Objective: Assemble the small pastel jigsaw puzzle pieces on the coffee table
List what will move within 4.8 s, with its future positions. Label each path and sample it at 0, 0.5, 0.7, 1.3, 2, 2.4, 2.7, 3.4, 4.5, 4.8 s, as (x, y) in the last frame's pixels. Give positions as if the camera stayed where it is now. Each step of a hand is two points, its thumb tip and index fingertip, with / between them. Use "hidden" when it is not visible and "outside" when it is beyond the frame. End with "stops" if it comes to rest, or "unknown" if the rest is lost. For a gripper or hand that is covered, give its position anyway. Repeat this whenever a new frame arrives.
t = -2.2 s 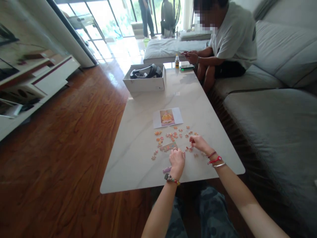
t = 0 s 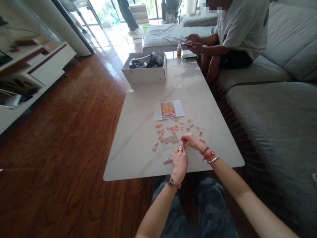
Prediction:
small pink jigsaw piece: (184, 141) (184, 141) (184, 141) (185, 140) (195, 136) (212, 144) (210, 131) (179, 118) (195, 127) (199, 134)
left hand: (183, 155)/(184, 145) (183, 154)/(184, 145) (183, 154)/(184, 145) (183, 154)/(184, 146) (182, 143)/(182, 141) (192, 144)/(192, 143) (197, 134)/(197, 132) (168, 124)/(166, 121) (182, 133)/(182, 130) (186, 139)/(186, 137)
right hand: (185, 142)/(181, 142) (185, 142)/(181, 142) (185, 142)/(181, 142) (186, 143)/(184, 143) (197, 136)/(195, 137) (212, 145)/(211, 145) (210, 131)/(209, 131) (179, 119)/(178, 120) (195, 128)/(194, 129) (200, 135)/(198, 135)

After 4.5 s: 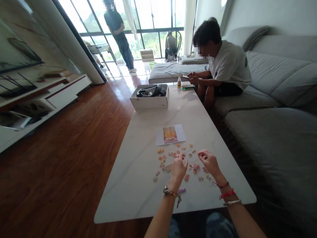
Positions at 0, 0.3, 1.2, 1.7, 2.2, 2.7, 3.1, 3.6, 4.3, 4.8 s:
small pink jigsaw piece: (199, 154) (203, 162) (207, 168) (211, 167) (207, 169) (189, 171) (188, 171) (188, 173) hidden hidden
left hand: (186, 160)/(185, 157) (190, 167)/(190, 164) (194, 172)/(194, 169) (197, 170)/(196, 168) (188, 179)/(187, 174) (190, 190)/(190, 176) stops
right hand: (199, 155)/(198, 156) (204, 162)/(202, 162) (209, 169)/(209, 170) (211, 167)/(211, 167) (209, 170)/(209, 169) (190, 171)/(188, 171) (190, 170)/(186, 171) (189, 171)/(187, 173) (190, 180)/(186, 175) (192, 177)/(188, 173)

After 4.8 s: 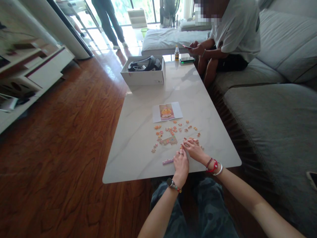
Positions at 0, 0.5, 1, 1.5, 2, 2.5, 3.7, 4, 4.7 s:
small pastel jigsaw piece: hidden hidden hidden hidden (202, 147) (202, 146) (182, 143) stops
right hand: (186, 148)/(182, 145) (185, 148)/(182, 148) (187, 148)/(182, 145) (186, 150)/(182, 146) (184, 149)/(181, 148) (203, 148)/(203, 147) (184, 142)/(181, 143) stops

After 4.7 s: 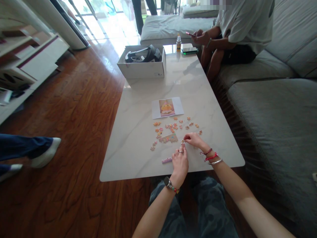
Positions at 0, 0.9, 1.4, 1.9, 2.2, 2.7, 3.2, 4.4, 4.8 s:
small pastel jigsaw piece: (183, 141) (185, 142) (186, 141) (178, 115) (176, 115) (175, 112) (174, 113) (174, 111) (179, 120)
left hand: (184, 157)/(185, 145) (184, 158)/(185, 147) (185, 156)/(184, 146) (175, 119)/(176, 120) (175, 115)/(176, 116) (173, 111)/(174, 114) (171, 113)/(172, 115) (171, 116)/(172, 111) (174, 125)/(177, 121)
right hand: (186, 140)/(184, 141) (187, 143)/(185, 144) (189, 142)/(187, 142) (181, 116)/(178, 116) (180, 115)/(177, 115) (177, 113)/(177, 112) (176, 115)/(174, 113) (175, 111)/(174, 110) (181, 122)/(180, 120)

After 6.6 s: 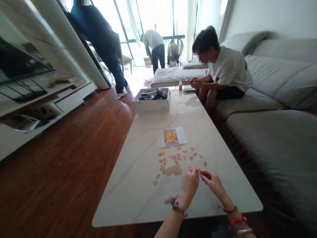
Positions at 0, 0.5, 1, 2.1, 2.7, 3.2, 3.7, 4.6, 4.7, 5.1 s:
small peach-pink jigsaw piece: (198, 171) (185, 153) (181, 150) (187, 161) (181, 152) (185, 151) (190, 154) (177, 172) (176, 174) (173, 181)
left hand: (196, 173)/(197, 170) (185, 156)/(185, 154) (182, 153)/(181, 149) (185, 165)/(186, 163) (181, 154)/(181, 154) (184, 153)/(184, 153) (190, 155)/(190, 156) (179, 175)/(179, 175) (177, 177)/(178, 177) (174, 183)/(176, 183)
right hand: (200, 175)/(198, 172) (187, 153)/(186, 151) (185, 143)/(185, 135) (189, 163)/(188, 160) (183, 153)/(183, 151) (187, 152)/(186, 150) (192, 157)/(191, 154) (206, 159)/(204, 157) (202, 154)/(201, 150) (192, 150)/(192, 149)

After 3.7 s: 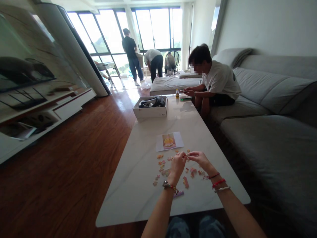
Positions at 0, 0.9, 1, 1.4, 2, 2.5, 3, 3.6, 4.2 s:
small peach-pink jigsaw piece: (187, 155) (175, 173) (175, 175) (172, 181) (176, 179) (172, 180) (181, 182) (184, 176) (184, 176)
small pink jigsaw piece: hidden hidden hidden hidden hidden (201, 171) (201, 173) (200, 171) (199, 177)
left hand: (186, 156)/(186, 158) (177, 176)/(177, 176) (176, 178)/(176, 178) (173, 183)/(174, 183) (177, 181)/(179, 181) (172, 183)/(174, 183) (181, 186)/(183, 185) (185, 179)/(186, 179) (186, 179)/(186, 179)
right hand: (188, 158)/(187, 155) (201, 161)/(200, 160) (197, 156)/(197, 153) (189, 153)/(189, 152) (195, 158)/(195, 158) (209, 162)/(207, 160) (201, 174)/(200, 171) (200, 172)/(200, 172) (199, 181)/(198, 178)

